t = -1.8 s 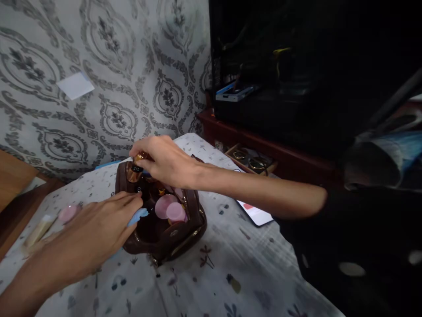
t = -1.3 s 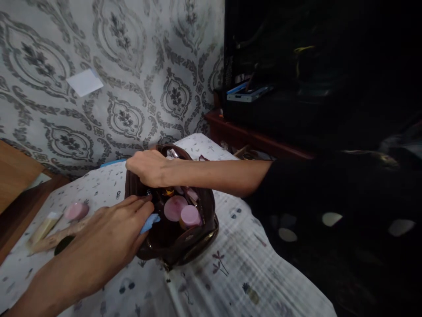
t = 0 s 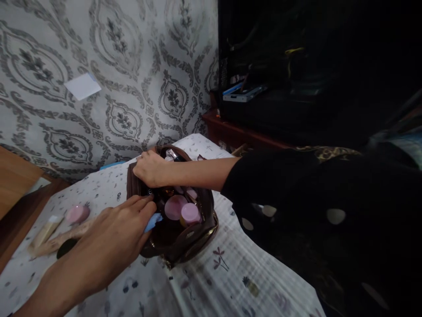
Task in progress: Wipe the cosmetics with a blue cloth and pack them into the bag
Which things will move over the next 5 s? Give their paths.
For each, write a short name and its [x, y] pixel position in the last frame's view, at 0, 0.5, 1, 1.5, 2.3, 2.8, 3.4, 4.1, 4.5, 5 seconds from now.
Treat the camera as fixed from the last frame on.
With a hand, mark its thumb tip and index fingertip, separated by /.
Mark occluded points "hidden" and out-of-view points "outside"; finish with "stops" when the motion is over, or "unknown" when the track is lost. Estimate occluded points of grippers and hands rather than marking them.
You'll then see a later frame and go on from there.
blue cloth: [153, 222] [154, 217] [135, 261] [50, 299] [58, 276] [56, 313] outside [89, 311] outside [97, 301]
small pale yellow jar: hidden [44, 278] [44, 278] hidden hidden [59, 280] [101, 292] [91, 305] [85, 315] [92, 299]
left hand: [145, 221]/[151, 223] [149, 218]/[153, 218] [135, 252]/[138, 230] [44, 279]/[49, 264] [66, 272]/[61, 264] [52, 279]/[66, 285] [52, 300]/[83, 281] outside/[108, 277] outside/[95, 260] [106, 301]/[109, 281]
right hand: [144, 174]/[142, 175] [153, 169]/[151, 173] [172, 266]/[161, 264] [131, 312]/[123, 313] unknown

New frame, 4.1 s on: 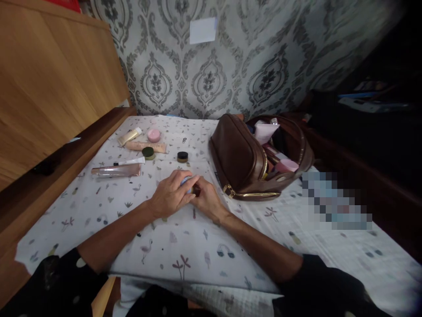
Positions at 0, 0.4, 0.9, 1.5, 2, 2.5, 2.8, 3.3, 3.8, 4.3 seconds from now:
blue cloth: [187, 184] [174, 198] [178, 186] [181, 188] [182, 190] [181, 192] [182, 194] [182, 189] [208, 190] [247, 158]
small pale yellow jar: [187, 183] [186, 184] [194, 178] [190, 181] [191, 178] [190, 180] [190, 182] [191, 181] [216, 193] [218, 189]
left hand: [193, 193]/[199, 175] [187, 188]/[189, 162] [187, 189]/[186, 182] [182, 177]/[186, 179] [190, 186]/[188, 170] [188, 184]/[187, 180] [188, 187]/[189, 179] [184, 179]/[183, 182] [211, 185]/[211, 189] [254, 150]/[253, 152]
right hand: [184, 193]/[187, 187] [182, 195]/[183, 181] [193, 177]/[196, 174] [188, 184]/[189, 178] [192, 179]/[191, 177] [193, 178]/[191, 179] [194, 176]/[192, 184] [199, 179]/[192, 185] [208, 205]/[208, 189] [212, 200]/[217, 184]

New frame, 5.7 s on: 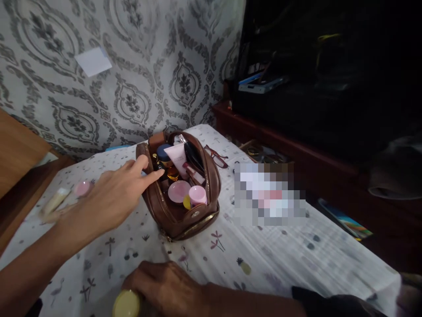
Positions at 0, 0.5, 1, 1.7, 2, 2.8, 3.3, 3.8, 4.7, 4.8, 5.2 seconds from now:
blue cloth: hidden hidden [139, 208] [133, 248] [102, 212] [73, 201] [63, 293] [93, 295] [102, 278] [95, 286] [92, 289]
small pale yellow jar: [126, 305] [141, 301] [156, 297] [155, 284] [150, 278] [120, 234] [121, 224] stops
round pink jar: [82, 188] [82, 188] [82, 188] [82, 188] [82, 188] [81, 187] [95, 259] [120, 276] [126, 263] [120, 267] [117, 256]

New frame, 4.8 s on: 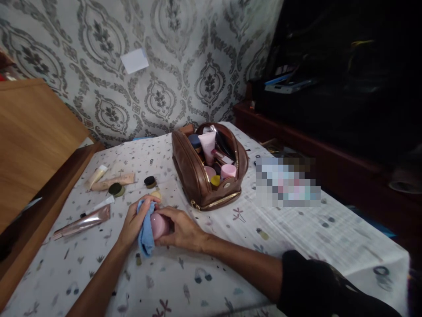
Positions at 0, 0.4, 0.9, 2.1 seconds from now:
round pink jar: [158, 225] [157, 216] [159, 220] [155, 220]
left hand: [150, 198]/[157, 201] [140, 206]/[151, 196] [144, 204]/[149, 201] [138, 202]/[148, 202]
right hand: [151, 248]/[148, 218] [152, 230]/[151, 211] [149, 244]/[152, 214] [151, 228]/[149, 209]

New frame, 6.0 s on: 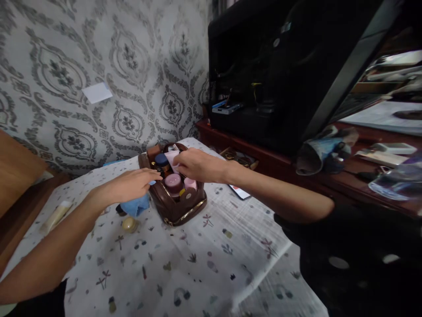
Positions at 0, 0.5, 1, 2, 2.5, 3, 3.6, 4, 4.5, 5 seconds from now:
blue cloth: [135, 205] [122, 209] [126, 238] [120, 249] [122, 249] [122, 244] [96, 246] [94, 246] [98, 257] [109, 269]
small pale yellow jar: [129, 225] [129, 225] [131, 224] [131, 234] [134, 237] [138, 239] [140, 235] [141, 228] [139, 228] hidden
green jar with dark lid: [80, 228] [80, 228] [80, 228] [80, 228] [80, 228] [80, 228] [82, 223] [85, 225] [111, 230] [128, 241]
left hand: [146, 183]/[162, 179] [117, 194]/[127, 181] [132, 225]/[132, 219] [120, 230]/[128, 234] [125, 231]/[129, 233] [127, 235]/[130, 230] [88, 228]/[81, 217] [91, 225]/[82, 218] [110, 233]/[109, 221] [123, 238]/[127, 235]
right hand: [178, 166]/[179, 174] [183, 217]/[177, 222] [137, 240]/[133, 225] [124, 249]/[130, 230] [130, 248]/[130, 234] [130, 251]/[129, 237] [140, 241]/[136, 233] [142, 235]/[135, 220] [135, 242]/[129, 225] [130, 254]/[130, 235]

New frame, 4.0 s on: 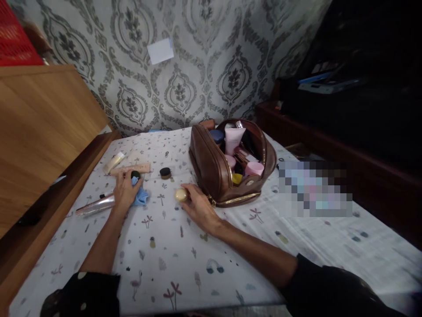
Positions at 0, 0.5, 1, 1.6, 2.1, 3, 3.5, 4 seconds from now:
blue cloth: [140, 195] [145, 204] [155, 217] [161, 220] [156, 223] [164, 227] [160, 231] [207, 228]
green jar with dark lid: [136, 176] [157, 188] [171, 203] [171, 210] [171, 208] [173, 211] [171, 216] [240, 220]
left hand: [140, 177]/[133, 170] [156, 190]/[156, 180] [170, 198]/[171, 197] [165, 188]/[167, 189] [158, 214]/[161, 197] [170, 210]/[168, 201] [166, 220]/[170, 203] [204, 211]/[216, 191]
right hand: [182, 202]/[179, 187] [177, 206]/[175, 189] [171, 213]/[173, 198] [172, 218]/[167, 202] [172, 218]/[168, 200] [170, 219]/[170, 205] [167, 234]/[168, 208] [231, 245]/[220, 199]

